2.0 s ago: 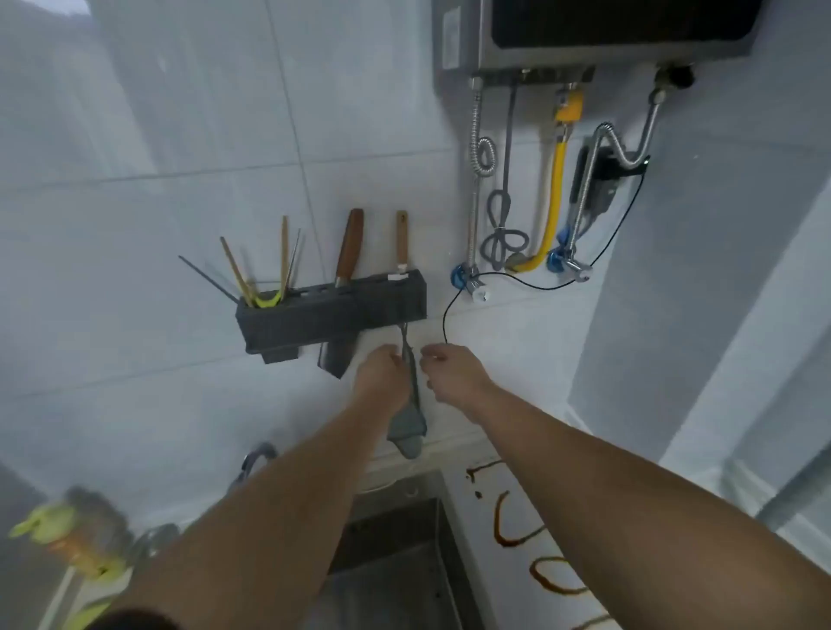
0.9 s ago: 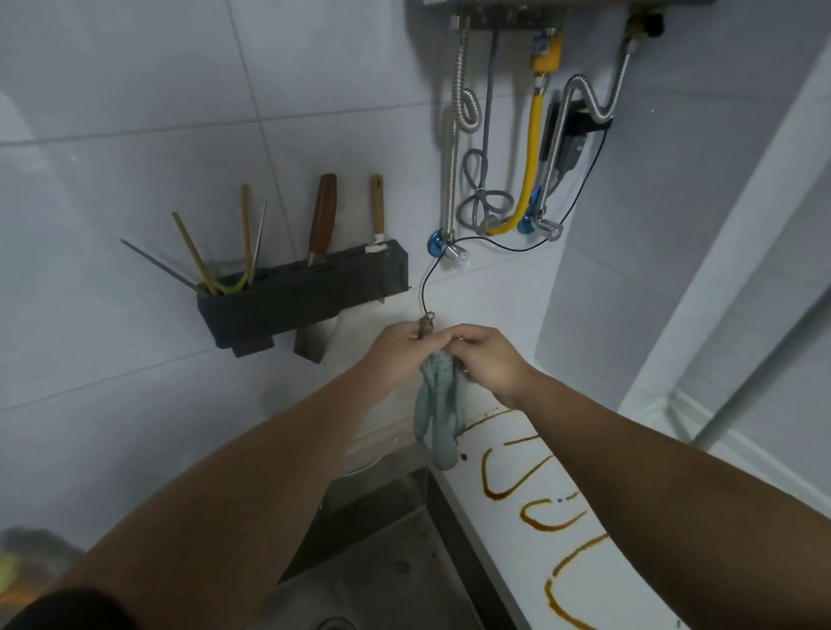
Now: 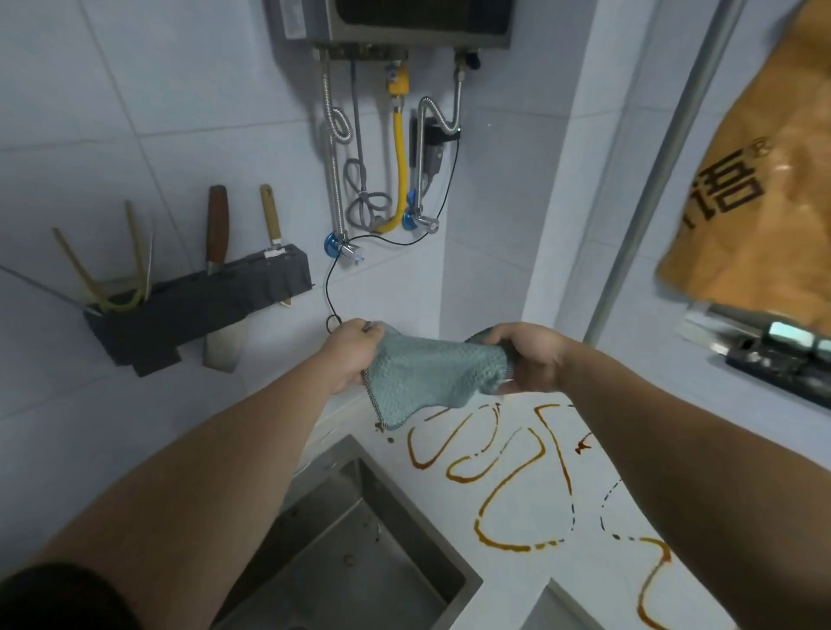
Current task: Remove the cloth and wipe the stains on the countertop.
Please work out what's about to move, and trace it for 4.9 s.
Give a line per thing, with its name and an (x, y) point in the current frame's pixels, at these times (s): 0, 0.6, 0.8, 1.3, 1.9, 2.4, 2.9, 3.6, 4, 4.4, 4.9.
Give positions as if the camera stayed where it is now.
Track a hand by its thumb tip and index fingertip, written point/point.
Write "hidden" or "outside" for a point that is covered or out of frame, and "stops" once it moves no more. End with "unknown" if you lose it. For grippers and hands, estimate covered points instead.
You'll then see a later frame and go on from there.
grey-green cleaning cloth: (431, 372) (451, 394) (450, 383) (458, 410) (440, 454) (397, 444) (386, 439) (391, 415) (366, 433) (381, 441) (404, 455)
left hand: (381, 323)/(385, 338) (391, 365)/(397, 357) (393, 350)/(389, 360) (422, 384)/(425, 393) (430, 445)/(434, 441) (368, 451)/(367, 448) (359, 445)/(348, 431) (356, 446)/(344, 430) (356, 445)/(342, 432) (357, 448)/(343, 433) (373, 456)/(348, 436)
right hand: (486, 350)/(472, 356) (480, 375)/(500, 382) (503, 386)/(509, 381) (498, 374)/(501, 371) (453, 439)/(451, 445) (411, 422)/(420, 409) (369, 467)/(373, 438) (372, 439)/(375, 415) (364, 442)/(356, 422) (379, 455)/(368, 435) (400, 468)/(395, 442)

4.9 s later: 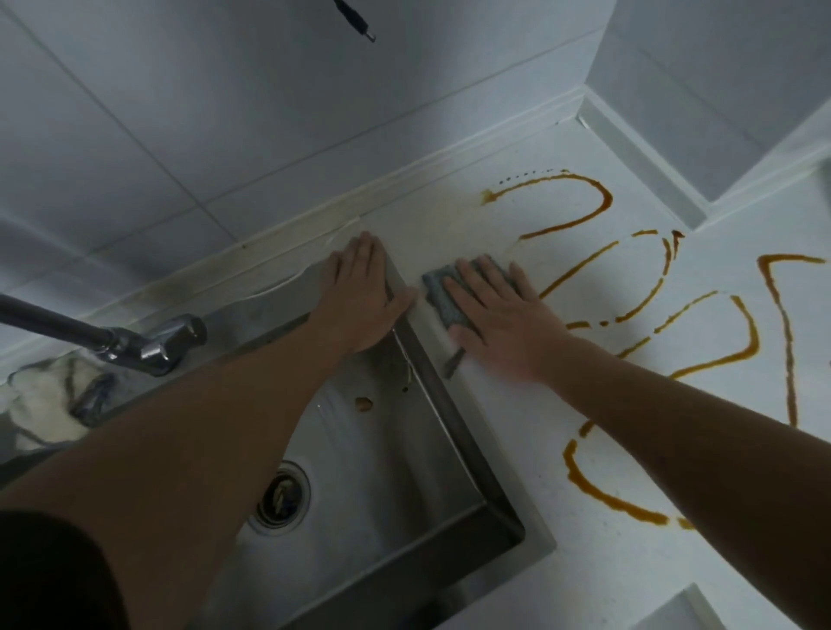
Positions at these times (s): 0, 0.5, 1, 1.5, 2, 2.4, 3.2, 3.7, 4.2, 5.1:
grey-green cleaning cloth: (464, 294) (506, 303) (501, 251) (534, 181) (519, 186) (529, 208) (560, 226) (640, 214) (620, 249) (525, 375)
left hand: (407, 285)/(370, 239) (431, 269)/(376, 254) (434, 259)/(376, 252) (433, 262)/(374, 249) (435, 267)/(375, 247) (441, 265)/(412, 235) (484, 286)/(469, 255) (486, 291)/(473, 252) (480, 287)/(469, 256) (478, 292)/(472, 259)
right hand: (452, 318)/(452, 268) (490, 330)/(495, 282) (485, 290)/(474, 247) (489, 209)/(506, 171) (501, 219)/(503, 176) (516, 245)/(510, 204) (543, 256)/(543, 215) (605, 242)/(623, 205) (572, 282)/(598, 238) (494, 445)/(500, 370)

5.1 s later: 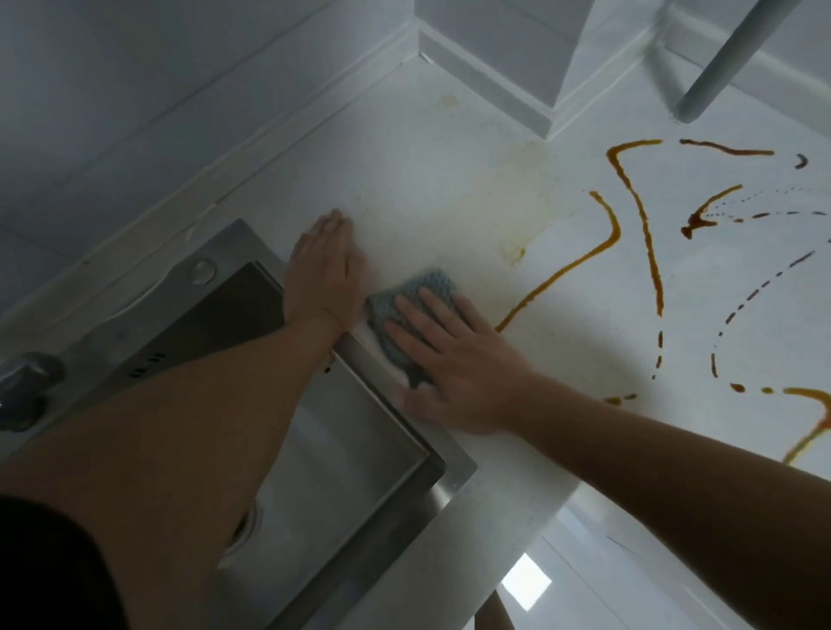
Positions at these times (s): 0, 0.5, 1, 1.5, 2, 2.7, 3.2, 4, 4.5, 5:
grey-green cleaning cloth: (412, 316) (526, 252) (588, 183) (475, 311) (459, 381) (618, 348) (639, 259) (612, 160) (627, 162) (696, 196)
left hand: (351, 248)/(342, 218) (404, 272)/(378, 234) (424, 291)/(400, 246) (413, 288)/(398, 248) (412, 281)/(397, 245) (435, 286)/(407, 242) (527, 246)/(499, 212) (527, 259)/(494, 207) (526, 262)/(494, 209) (535, 257)/(493, 210)
right hand: (394, 392)/(391, 318) (489, 306)/(503, 244) (545, 216)/(566, 169) (435, 383)/(444, 309) (420, 461)/(429, 375) (570, 395)/(589, 325) (600, 302)/(614, 244) (594, 198)/(588, 159) (603, 201)/(598, 162) (672, 236)/(666, 192)

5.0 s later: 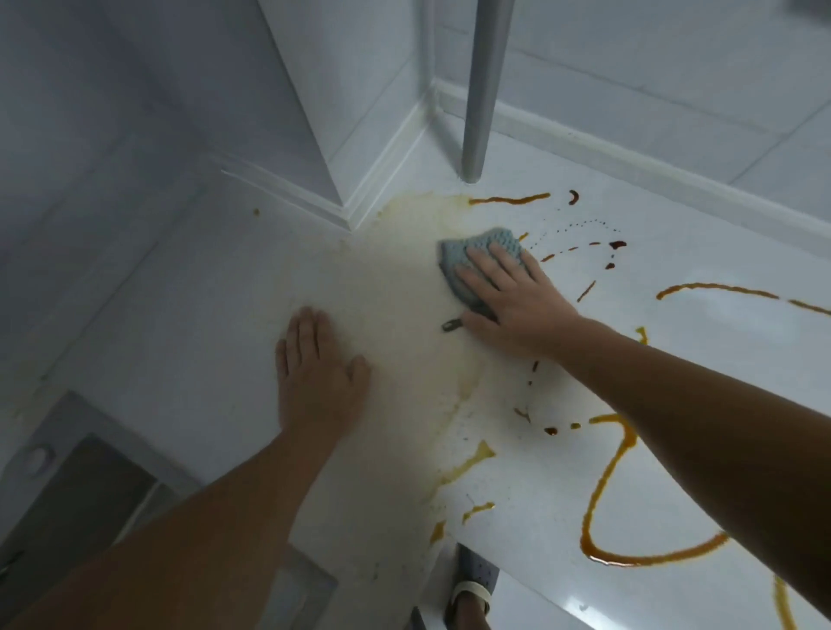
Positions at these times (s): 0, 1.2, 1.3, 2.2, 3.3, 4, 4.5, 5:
grey-green cleaning cloth: (478, 264) (604, 205) (591, 220) (583, 327) (493, 484) (645, 459) (684, 346) (685, 256)
left hand: (355, 356)/(312, 316) (437, 320)/(405, 279) (440, 320)/(407, 280) (410, 345)/(400, 311) (459, 446)/(451, 397) (567, 389)/(542, 340) (589, 341)/(553, 292) (584, 339)/(549, 293)
right hand: (462, 309)/(461, 260) (557, 231)/(586, 192) (529, 244)/(563, 208) (525, 348)/(562, 302) (458, 547)/(462, 470) (607, 509)/(618, 437) (649, 385)/(658, 331) (647, 284)/(659, 242)

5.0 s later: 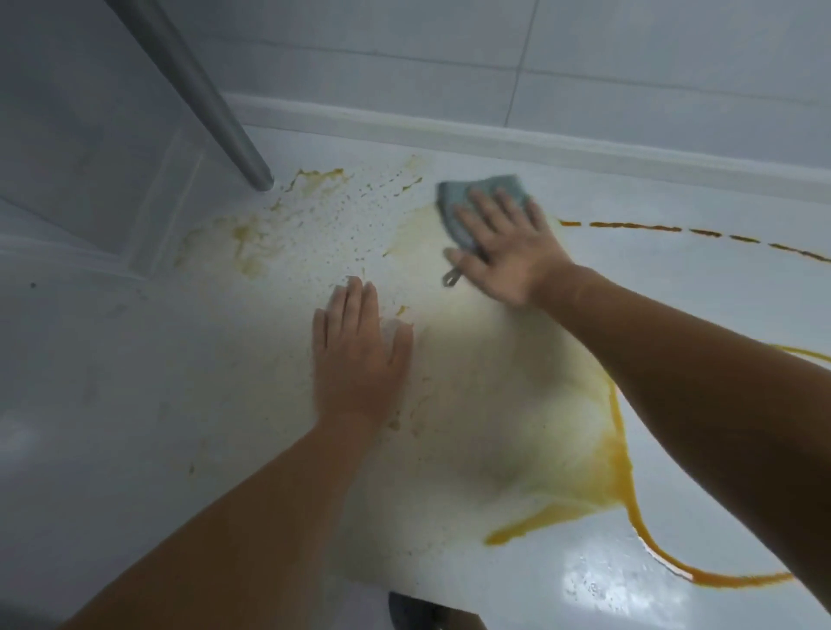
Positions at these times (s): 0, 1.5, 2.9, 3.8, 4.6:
grey-green cleaning cloth: (479, 210) (654, 390) outside (827, 263) outside
left hand: (401, 323)/(364, 284) (480, 410)/(462, 352) (681, 457)/(638, 391) (692, 368)/(672, 305) (698, 368)/(669, 304)
right hand: (448, 249)/(459, 202) (602, 424)/(627, 363) outside (777, 283)/(791, 243) (823, 304)/(816, 259)

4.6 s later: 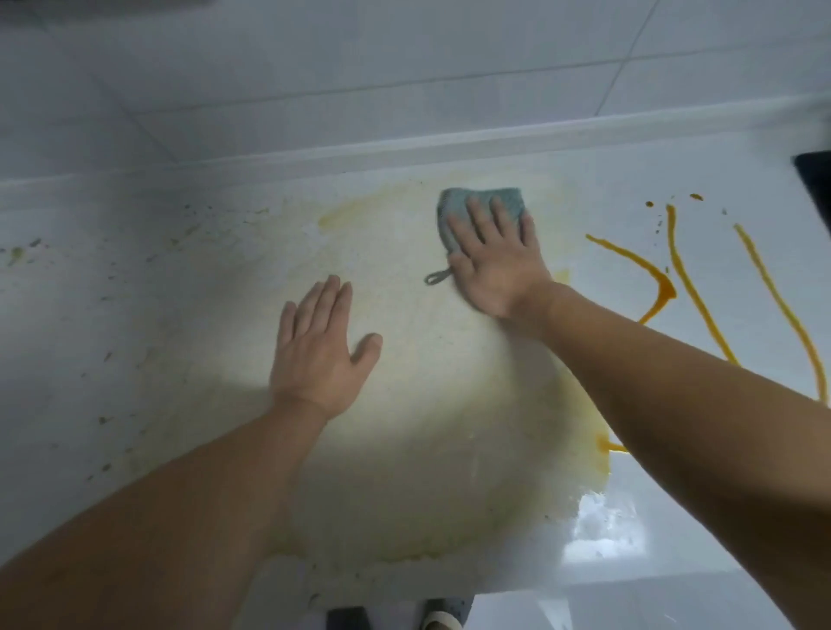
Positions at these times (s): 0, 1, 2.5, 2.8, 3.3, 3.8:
grey-green cleaning cloth: (480, 220) (553, 378) (784, 311) (673, 263) (638, 212) (677, 173)
left hand: (371, 331)/(342, 282) (365, 337)/(339, 299) (613, 292)/(578, 261) (619, 299)/(574, 262) (630, 297)/(569, 250) (619, 298)/(568, 252)
right hand: (456, 247)/(459, 209) (512, 421)/(526, 359) (727, 330)/(747, 286) (647, 301)/(643, 250) (613, 253)/(605, 206) (642, 204)/(646, 164)

